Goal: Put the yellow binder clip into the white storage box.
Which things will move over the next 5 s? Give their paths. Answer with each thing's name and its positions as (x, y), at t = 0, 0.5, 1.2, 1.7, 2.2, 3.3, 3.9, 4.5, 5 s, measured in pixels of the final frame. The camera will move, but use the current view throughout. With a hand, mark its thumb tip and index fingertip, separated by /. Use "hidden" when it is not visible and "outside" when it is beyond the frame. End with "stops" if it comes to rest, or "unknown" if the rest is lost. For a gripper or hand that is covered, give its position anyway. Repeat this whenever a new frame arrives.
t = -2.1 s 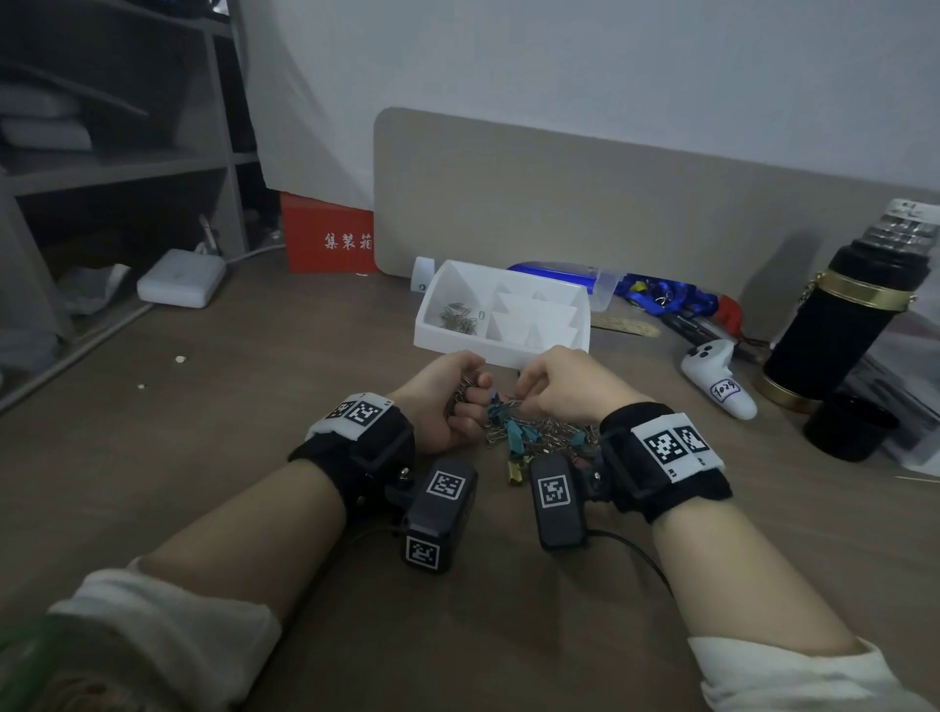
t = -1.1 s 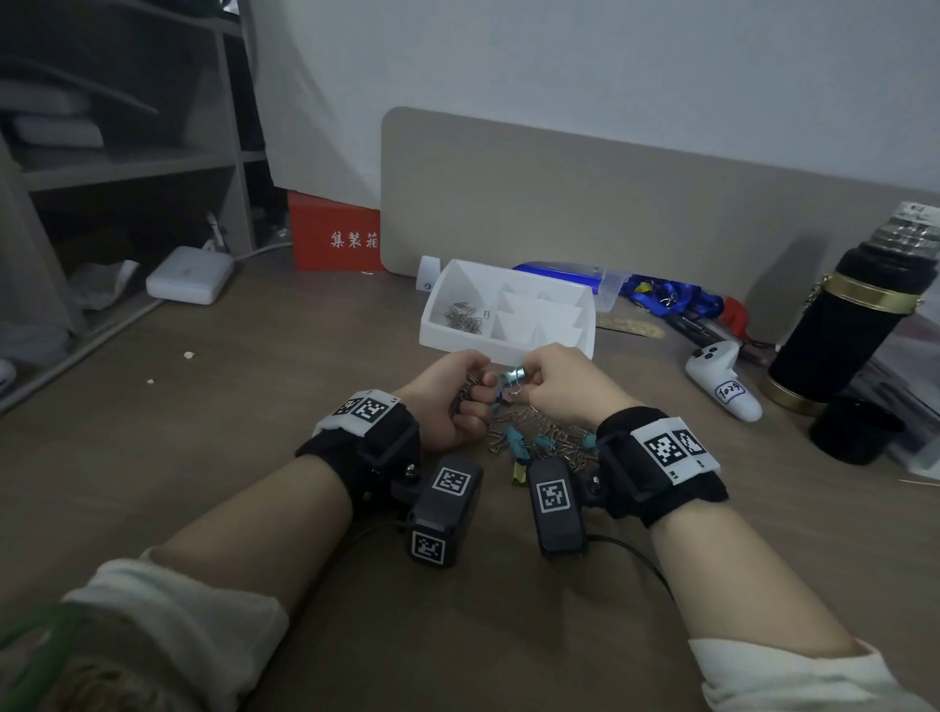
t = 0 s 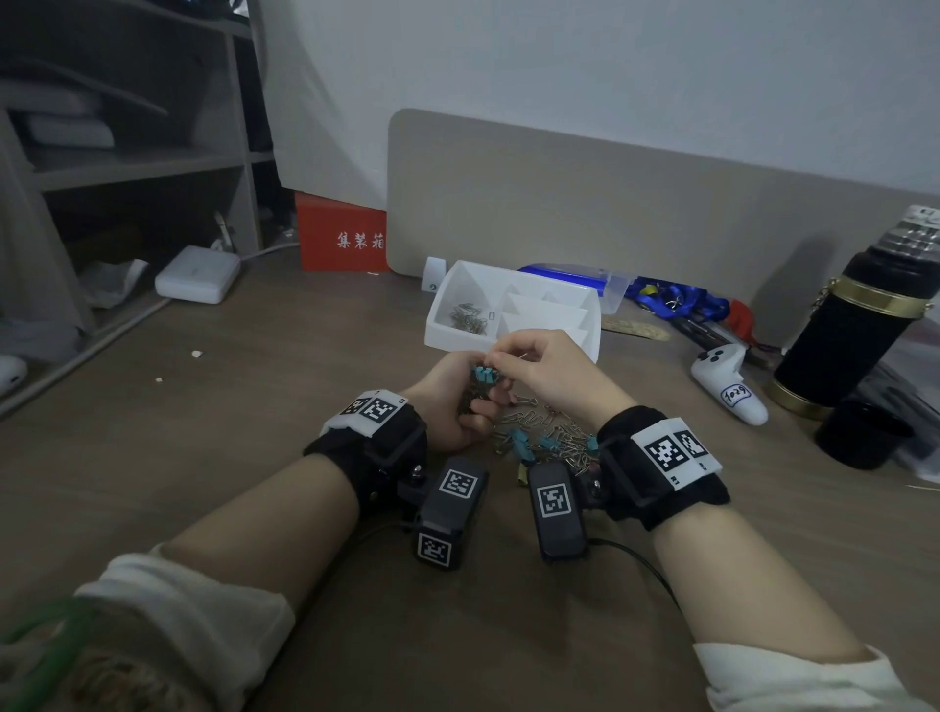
bunch of silver paper clips: (473, 395) (473, 392) (462, 389) hidden hidden (453, 386) (462, 393) (473, 396) (476, 391)
teal binder clip: (486, 376) (502, 378) (523, 380) (529, 386) (540, 396) stops
left hand: (498, 371)/(501, 384) (494, 375)/(501, 374) (481, 357)/(473, 366) (462, 352)/(457, 364) (462, 353)/(455, 367) (467, 354)/(462, 366) (482, 357)/(478, 371) (499, 369)/(503, 383) (500, 369)/(507, 383)
right hand: (490, 354)/(485, 365) (471, 366)/(475, 369) (537, 367)/(532, 362) (503, 413)/(500, 399) (489, 449)/(508, 411) (500, 426)/(508, 425) (503, 367)/(508, 375) (482, 381)/(478, 361) (495, 353)/(492, 341)

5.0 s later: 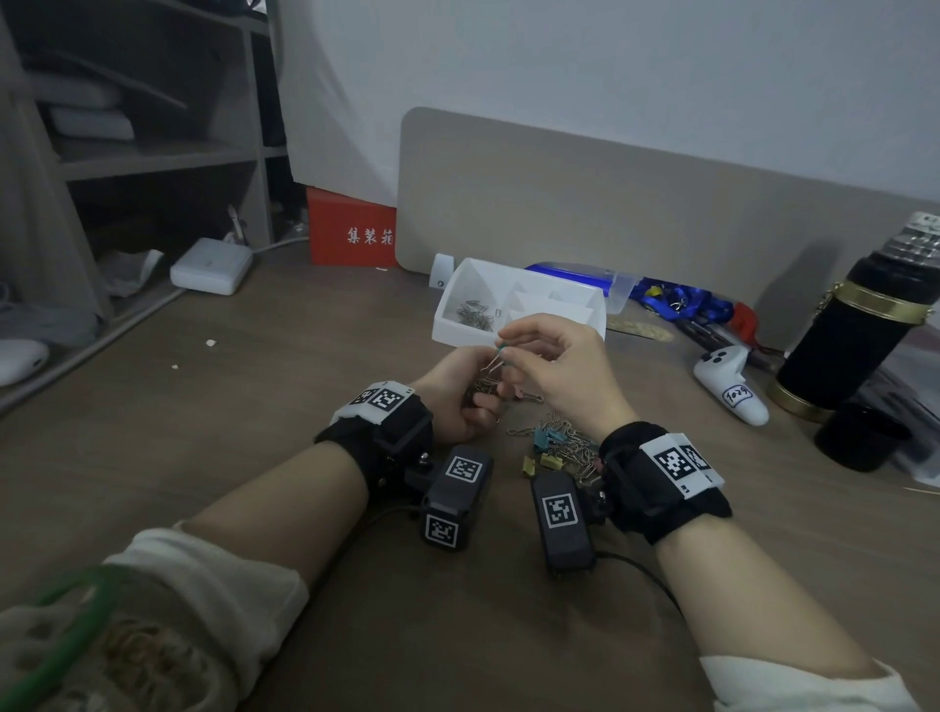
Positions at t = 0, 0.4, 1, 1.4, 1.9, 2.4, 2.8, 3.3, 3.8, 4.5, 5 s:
bunch of silver paper clips: (483, 385) (482, 383) (480, 381) (478, 383) (479, 384) (488, 397) (491, 399) (504, 395) stops
left hand: (507, 364)/(513, 377) (498, 356)/(484, 367) (496, 362)/(494, 368) (496, 364)/(492, 371) (496, 365)/(494, 373) (511, 372)/(515, 388) (517, 372)/(517, 389) stops
right hand: (503, 348)/(500, 335) (540, 358)/(539, 348) (533, 383)/(530, 374) (520, 435)/(520, 427) (521, 426)/(524, 433) (508, 356)/(511, 358) (557, 358)/(547, 367) (583, 398)/(592, 408) (566, 392)/(564, 413) (523, 424)/(548, 417) (546, 416)/(548, 410)

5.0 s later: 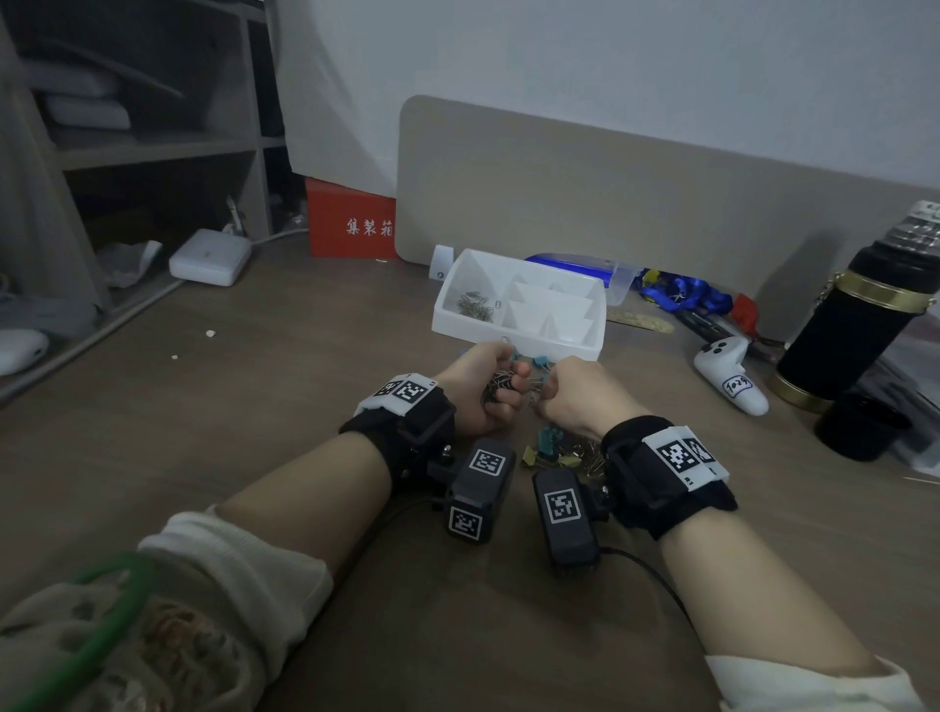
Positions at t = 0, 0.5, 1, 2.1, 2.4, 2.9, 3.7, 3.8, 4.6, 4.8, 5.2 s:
bunch of silver paper clips: (498, 385) (499, 383) (498, 383) (498, 380) (496, 374) (493, 365) (512, 381) stops
left hand: (514, 356)/(520, 371) (514, 356)/(520, 371) (514, 356)/(519, 370) (522, 361)/(521, 362) (501, 340)/(499, 349) (496, 336)/(508, 353) (534, 354)/(535, 374) stops
right hand: (545, 406)/(548, 400) (548, 404)/(544, 404) (554, 398)/(545, 401) (511, 352)/(506, 355) (535, 358)/(523, 358) (518, 410)/(518, 412) (528, 339)/(519, 343) (542, 333)/(530, 335) (561, 410)/(559, 404) (562, 409)/(561, 407) (569, 402)/(568, 392)

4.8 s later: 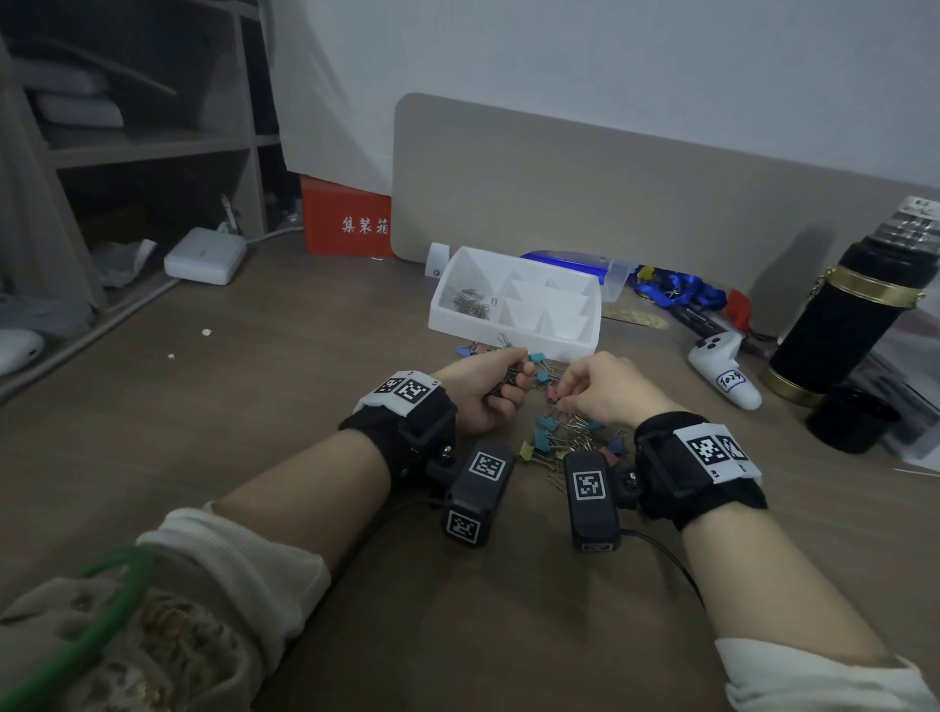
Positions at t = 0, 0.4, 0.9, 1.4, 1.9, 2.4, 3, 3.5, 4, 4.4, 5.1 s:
left hand: (527, 354)/(525, 369) (528, 353)/(526, 370) (528, 353)/(526, 370) (528, 355)/(526, 369) (522, 356)/(527, 372) (520, 351)/(540, 378) (527, 366)/(533, 365) (532, 356)/(523, 367) (535, 361)/(528, 372) (532, 367)/(528, 373) (537, 363)/(549, 385)
right hand: (558, 405)/(557, 403) (565, 397)/(564, 388) (561, 415)/(564, 408) (561, 404)/(558, 408) (563, 385)/(563, 393) (540, 344)/(541, 348) (514, 361)/(506, 358) (577, 419)/(574, 407) (580, 422)/(582, 427) (582, 420)/(587, 426) (537, 359)/(532, 363)

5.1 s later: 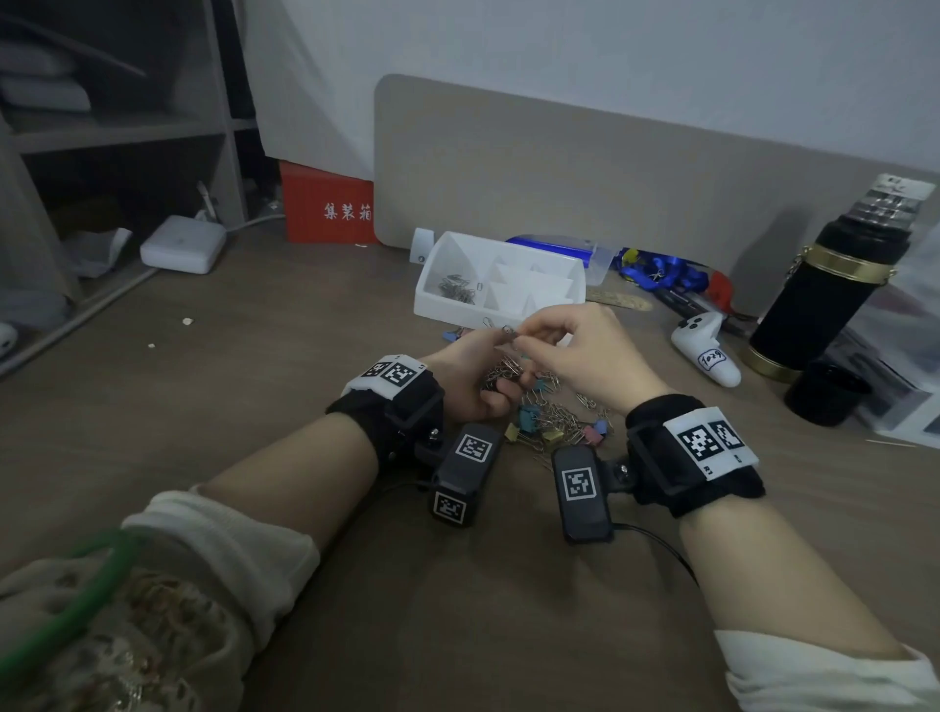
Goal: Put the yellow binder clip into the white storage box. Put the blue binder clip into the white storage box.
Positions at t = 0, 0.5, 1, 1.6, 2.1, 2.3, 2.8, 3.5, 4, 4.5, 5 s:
bunch of silver paper clips: (504, 371) (486, 374) hidden hidden hidden (462, 276) (458, 286) stops
left hand: (522, 345)/(534, 367) (520, 352)/(517, 353) (483, 298)/(478, 295) (470, 213)/(480, 225) (481, 217)/(490, 244) (475, 206)/(486, 241) (457, 186)/(474, 221) (490, 237)/(528, 265) (480, 275)/(530, 296) (489, 282)/(536, 301) (496, 294)/(546, 318)
right hand: (521, 340)/(516, 344) (503, 355)/(497, 356) (494, 305)/(480, 285) (507, 176)/(478, 205) (469, 210)/(437, 238) (478, 217)/(446, 241) (501, 197)/(483, 227) (584, 258)/(557, 274) (631, 327)/(614, 323) (598, 366)/(559, 342) (622, 384)/(585, 374)

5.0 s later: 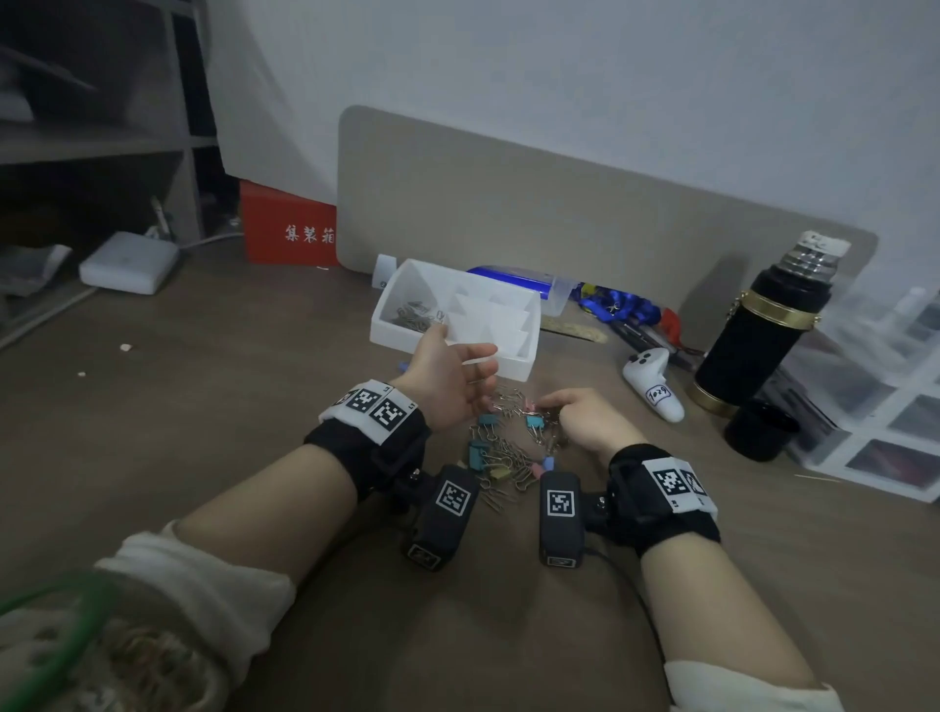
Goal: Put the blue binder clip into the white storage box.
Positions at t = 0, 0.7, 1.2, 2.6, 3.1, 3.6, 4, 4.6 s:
left hand: (449, 329)/(497, 354) (463, 346)/(505, 374) (461, 351)/(502, 376) (490, 359)/(530, 393) (492, 365)/(518, 380) (497, 368)/(509, 381) stops
right hand: (571, 418)/(537, 406) (573, 438)/(552, 420) (532, 430)/(549, 424) (514, 358)/(513, 370) (541, 362)/(523, 358) (544, 424)/(586, 425) (549, 409)/(562, 410) (530, 449)/(544, 447)

